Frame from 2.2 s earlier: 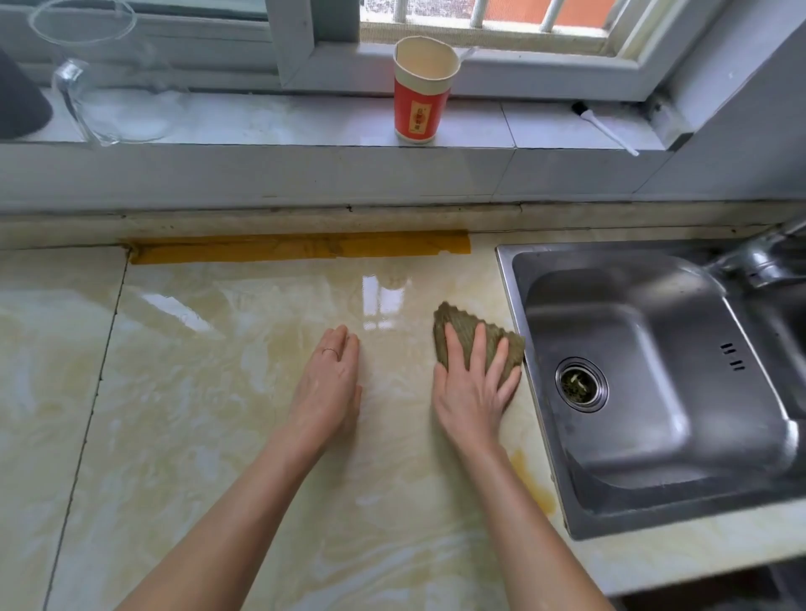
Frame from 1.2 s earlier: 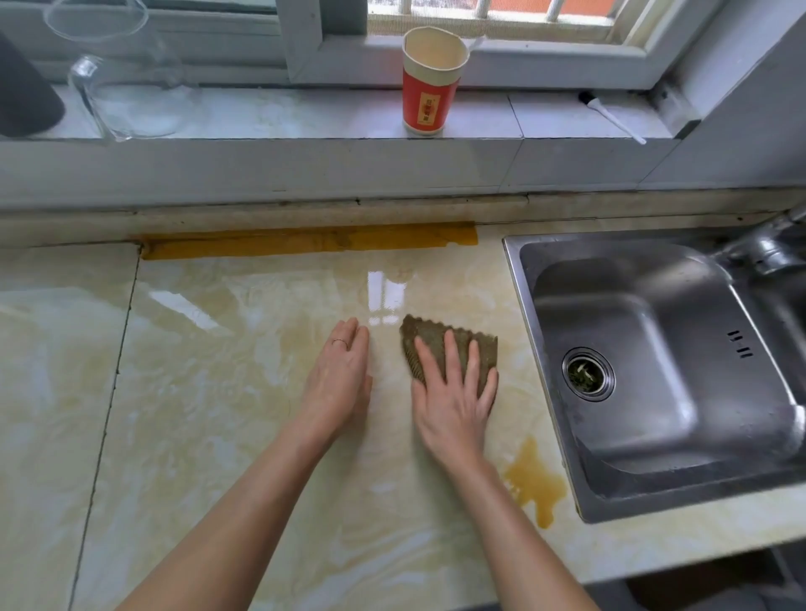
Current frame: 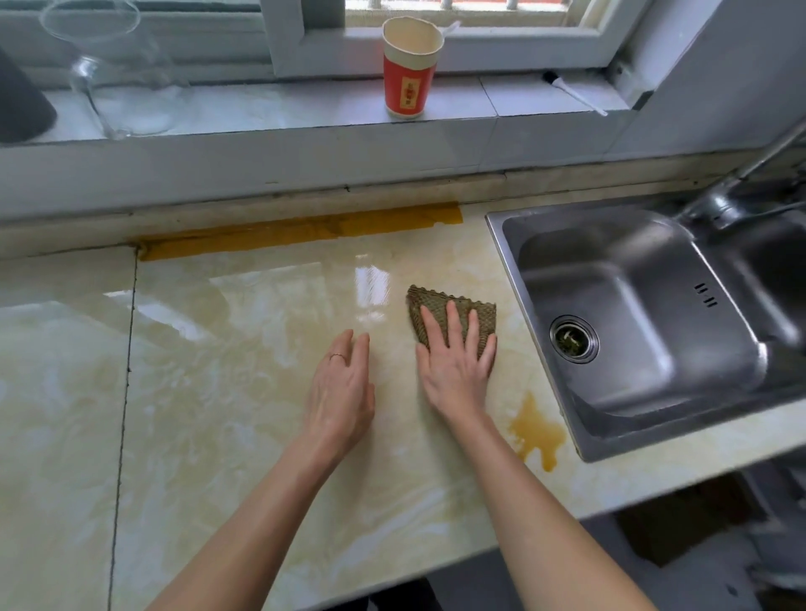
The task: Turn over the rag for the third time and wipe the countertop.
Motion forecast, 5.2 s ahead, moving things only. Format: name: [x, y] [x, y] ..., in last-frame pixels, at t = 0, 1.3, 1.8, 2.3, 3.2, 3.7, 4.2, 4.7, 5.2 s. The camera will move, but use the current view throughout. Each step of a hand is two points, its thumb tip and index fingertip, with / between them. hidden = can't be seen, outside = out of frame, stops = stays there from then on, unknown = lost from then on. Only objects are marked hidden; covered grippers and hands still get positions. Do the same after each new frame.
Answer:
olive green cleaning rag: [451, 321] [391, 377] [351, 317] [411, 375] [470, 377] [476, 351] [487, 321] [502, 289] [548, 387]
left hand: [361, 381]/[359, 332] [331, 390]/[330, 341] [297, 376]/[296, 337] [354, 391]/[356, 347] [428, 420]/[419, 376] [417, 455]/[404, 402] [424, 454]/[406, 404] [439, 439]/[413, 386] [453, 432]/[427, 392]
right hand: [421, 343]/[426, 310] [357, 413]/[354, 377] [327, 344]/[318, 311] [386, 411]/[379, 374] [436, 402]/[436, 364] [445, 376]/[446, 335] [462, 341]/[461, 304] [493, 309]/[493, 272] [535, 431]/[537, 386]

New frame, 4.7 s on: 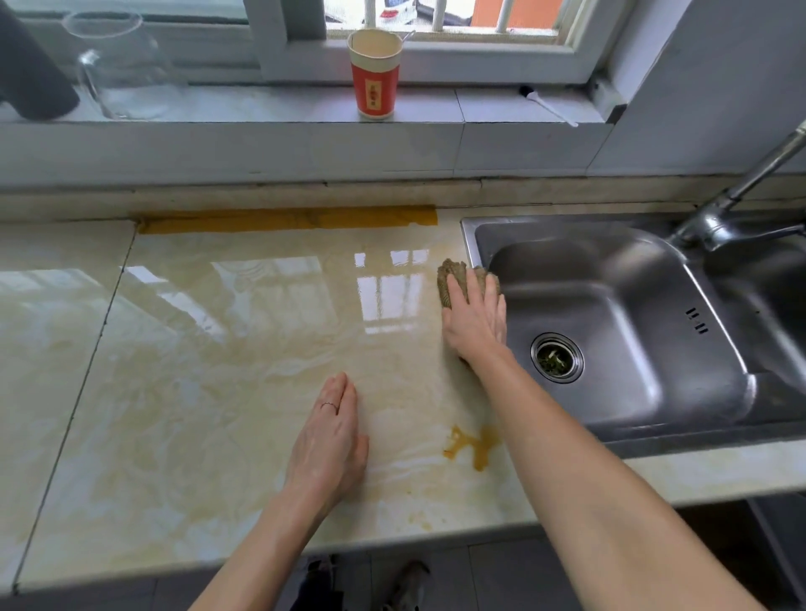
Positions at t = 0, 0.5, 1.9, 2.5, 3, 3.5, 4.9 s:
olive green cleaning rag: [463, 289] [497, 389] [466, 393] [456, 372] [435, 389] [396, 433] [403, 400]
left hand: [365, 419]/[348, 364] [382, 415]/[365, 374] [377, 428]/[363, 373] [366, 433]/[360, 379] [353, 435]/[361, 380] [323, 447]/[322, 393] [226, 508]/[239, 438]
right hand: [452, 307]/[457, 272] [479, 433]/[487, 387] [444, 427]/[453, 387] [440, 403]/[443, 366] [414, 420]/[410, 380] [392, 478]/[374, 432] [382, 428]/[376, 385]

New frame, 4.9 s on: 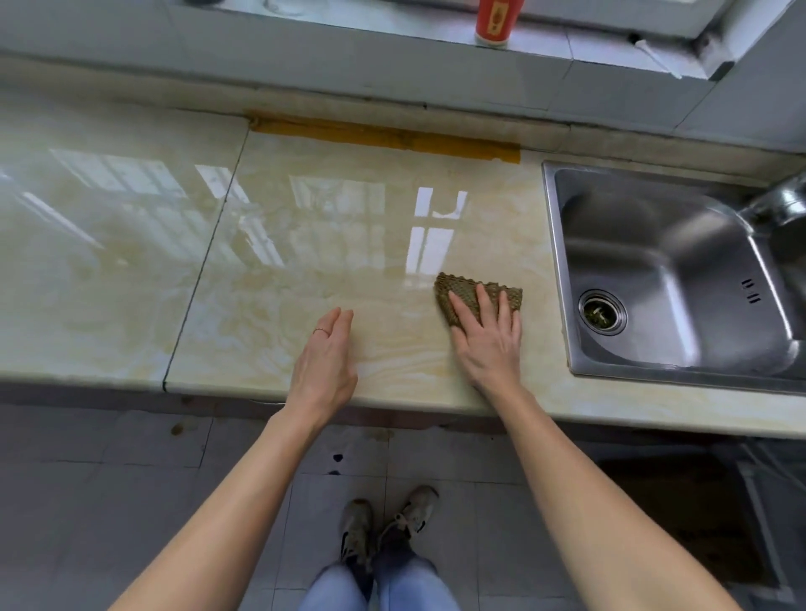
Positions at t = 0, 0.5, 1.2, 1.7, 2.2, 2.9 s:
olive green cleaning rag: [477, 304] [357, 337] [351, 286] [427, 369] [565, 395] [717, 333]
left hand: [331, 354]/[343, 304] [310, 359]/[318, 313] [286, 358]/[297, 311] [386, 350]/[394, 310] [513, 358]/[517, 325] [701, 358]/[660, 334]
right hand: [455, 324]/[454, 288] [341, 381]/[324, 353] [338, 318]/[322, 285] [424, 419]/[398, 381] [593, 421]/[560, 397] [723, 322]/[715, 298]

